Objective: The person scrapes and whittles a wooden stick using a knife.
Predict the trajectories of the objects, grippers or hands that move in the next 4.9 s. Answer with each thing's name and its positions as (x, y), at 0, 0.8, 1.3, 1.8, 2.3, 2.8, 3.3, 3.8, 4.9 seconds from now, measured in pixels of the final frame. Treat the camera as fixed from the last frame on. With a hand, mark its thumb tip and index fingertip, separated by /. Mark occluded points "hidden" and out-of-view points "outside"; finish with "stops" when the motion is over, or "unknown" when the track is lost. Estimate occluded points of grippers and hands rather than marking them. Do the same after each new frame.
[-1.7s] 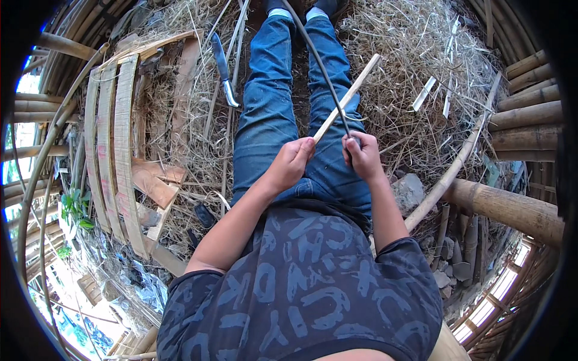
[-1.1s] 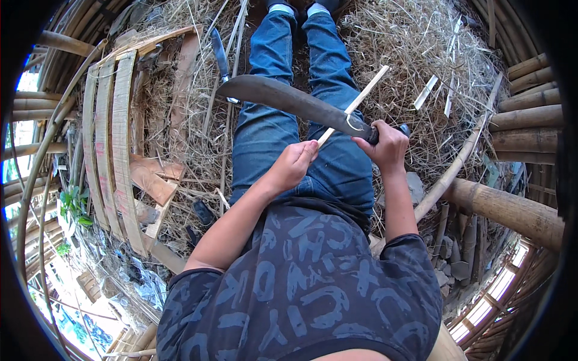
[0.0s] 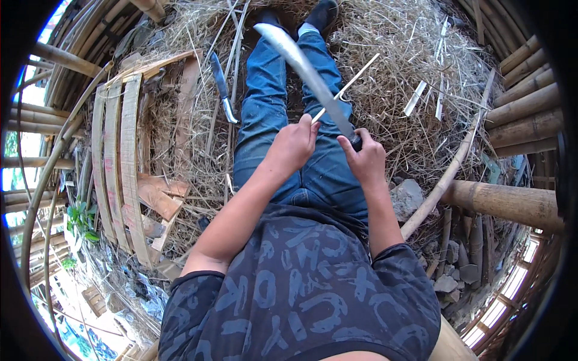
machete with black handle: (316, 83) (316, 95) (315, 98) (306, 102) (296, 122) (317, 107) (312, 105) (316, 94) (311, 95)
thin bamboo stick: (320, 115) (322, 126) (320, 126) (311, 128) (321, 124) (320, 136) (313, 137) stops
left hand: (316, 124)/(306, 128) (314, 137)/(307, 141) (312, 139)/(304, 146) (305, 143)/(299, 150) (307, 147)/(300, 155) (312, 148)/(304, 155) (304, 151)/(297, 157) (308, 151)/(299, 158) (305, 152)/(300, 167)
right hand: (338, 138)/(357, 135) (351, 134)/(371, 137) (344, 135)/(367, 138) (341, 144)/(362, 143) (334, 155)/(353, 156) (345, 142)/(368, 144) (343, 144)/(361, 148) (350, 140)/(364, 148) (352, 141)/(365, 141)

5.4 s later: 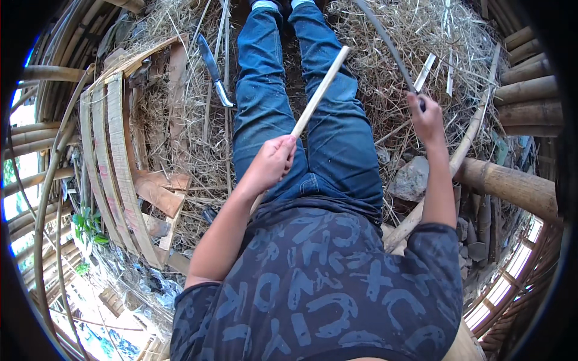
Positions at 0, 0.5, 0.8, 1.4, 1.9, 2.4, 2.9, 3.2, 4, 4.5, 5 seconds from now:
machete with black handle: (395, 54) (280, 83) (290, 84) (286, 58) (332, 16) (326, 30) (128, 66) outside (149, 57) (151, 58) outside
thin bamboo stick: (305, 117) (311, 111) (303, 110) (284, 103) (272, 115) (116, 104) (175, 68) (178, 63) (192, 55) (193, 56) (199, 52)
left hand: (294, 136)/(291, 156) (305, 121)/(301, 139) (297, 122)/(292, 142) (277, 120)/(277, 142) (257, 139)/(260, 161) (119, 128)/(140, 149) (172, 82)/(175, 92) (176, 81)/(178, 94) (189, 63)/(190, 81) (189, 65)/(192, 83) (191, 68)/(196, 83)
right hand: (403, 95)/(410, 109) (343, 114)/(361, 101) (349, 110)/(371, 96) (336, 102)/(368, 97) (361, 83)/(371, 91) (338, 143)/(347, 144) (221, 86)/(291, 45) (228, 2)/outside (217, 40)/(260, 31) (220, 41)/(261, 31) outside

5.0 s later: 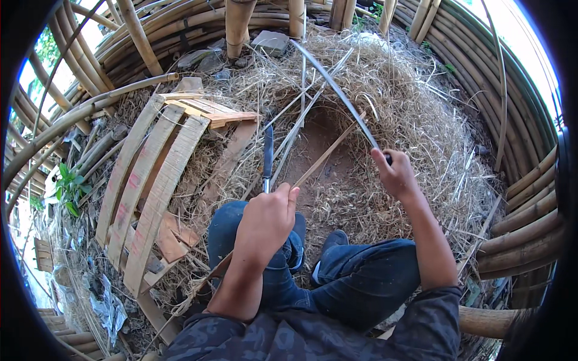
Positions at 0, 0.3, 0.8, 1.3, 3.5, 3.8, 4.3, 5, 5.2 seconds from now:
machete with black handle: (345, 99) (266, 143) (389, 116) (371, 104) (264, 200) (286, 191) (359, 108) (271, 205) (286, 186)
thin bamboo stick: (303, 178) (305, 180) (316, 178) (306, 175) (317, 216) (322, 209) (325, 205) (327, 193) (312, 209)
left hand: (293, 188)/(286, 197) (300, 190)/(291, 199) (304, 193)/(295, 202) (305, 191)/(295, 198) (311, 217)/(304, 242) (314, 213)/(307, 238) (314, 218)/(306, 239) (315, 224)/(317, 232) (310, 227)/(311, 235)
right hand: (368, 152)/(376, 167) (330, 184)/(347, 183) (395, 149)/(396, 171) (373, 161)/(374, 177) (333, 218)/(351, 200) (349, 208)/(370, 192) (390, 166)/(397, 175) (329, 220)/(353, 206) (346, 200)/(365, 191)

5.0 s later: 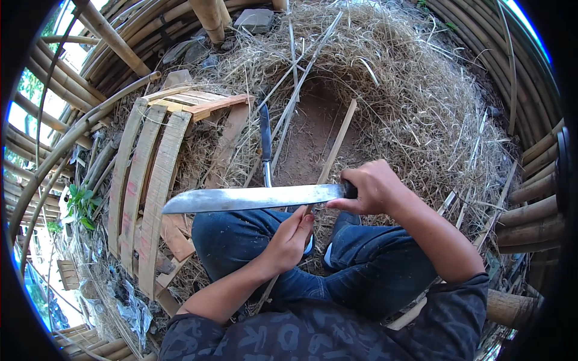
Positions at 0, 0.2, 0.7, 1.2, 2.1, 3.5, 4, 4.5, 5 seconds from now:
machete with black handle: (262, 197) (278, 173) (291, 113) (310, 127) (257, 202) (341, 97) (356, 103) (374, 145) (412, 172)
thin bamboo stick: (323, 177) (309, 196) (318, 199) (311, 201) (329, 186) (325, 201) (336, 223) (333, 227) (354, 254)
left hand: (312, 214)/(316, 222) (308, 217)/(310, 225) (311, 217)/(312, 231) (306, 218)/(307, 228) (311, 212)/(311, 231) (316, 216)/(315, 235) (325, 237)/(315, 261) (325, 247)/(322, 254) (337, 273)/(333, 272)
right hand: (328, 207)/(357, 188) (347, 182)/(370, 169) (358, 166)/(371, 173) (359, 162)/(384, 165) (328, 216)/(354, 198) (381, 159)/(390, 157) (383, 197)/(389, 197) (382, 235)/(388, 231) (419, 261)/(417, 257)

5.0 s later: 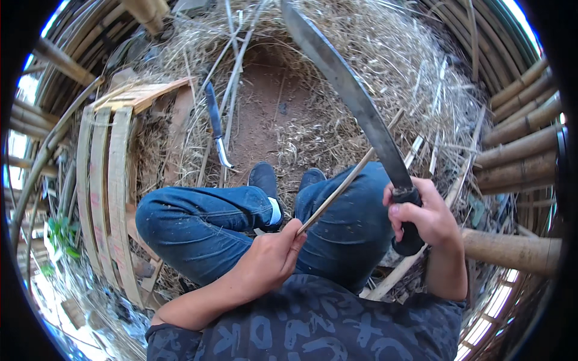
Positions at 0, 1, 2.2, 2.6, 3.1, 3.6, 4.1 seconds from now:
machete with black handle: (363, 110) (383, 156) (304, 218) (334, 152) (396, 106) (308, 176) (306, 175)
thin bamboo stick: (318, 213) (339, 229) (359, 199) (343, 213) stops
left hand: (303, 237)/(298, 237) (322, 249)/(312, 244) (330, 233)/(322, 230) (329, 233)/(321, 229) (330, 233)/(320, 231) stops
right hand: (393, 209)/(390, 205) (379, 241)/(380, 237) (351, 241)/(385, 219) (385, 205)/(412, 196) (400, 181)/(419, 181) (376, 212)/(405, 197) (379, 209)/(407, 198)

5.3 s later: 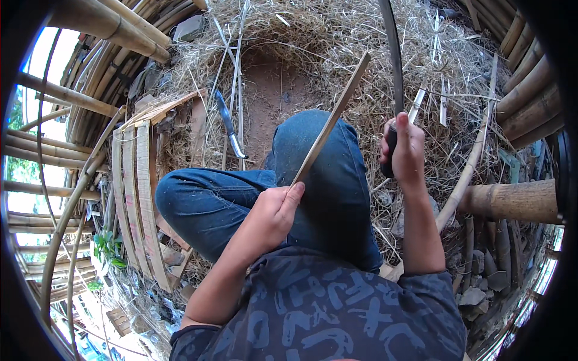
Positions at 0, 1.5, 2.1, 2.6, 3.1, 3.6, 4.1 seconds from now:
machete with black handle: (397, 74) (293, 95) (276, 141) (302, 113) (438, 36) (277, 121) (297, 110)
thin bamboo stick: (307, 164) (328, 166) (320, 171) (328, 163) (324, 160) (323, 164) (327, 162)
left hand: (300, 182)/(289, 210) (317, 183)/(307, 199) (311, 186)/(303, 194) (316, 181)/(306, 188) (310, 182)/(301, 190) (309, 182)/(301, 190) (312, 180)/(305, 187)
right hand: (399, 111)/(384, 136) (368, 160)/(391, 162) (347, 173)/(383, 157) (369, 151)/(407, 141) (460, 92)/(470, 110) (347, 158)/(381, 146) (369, 140)/(403, 123)

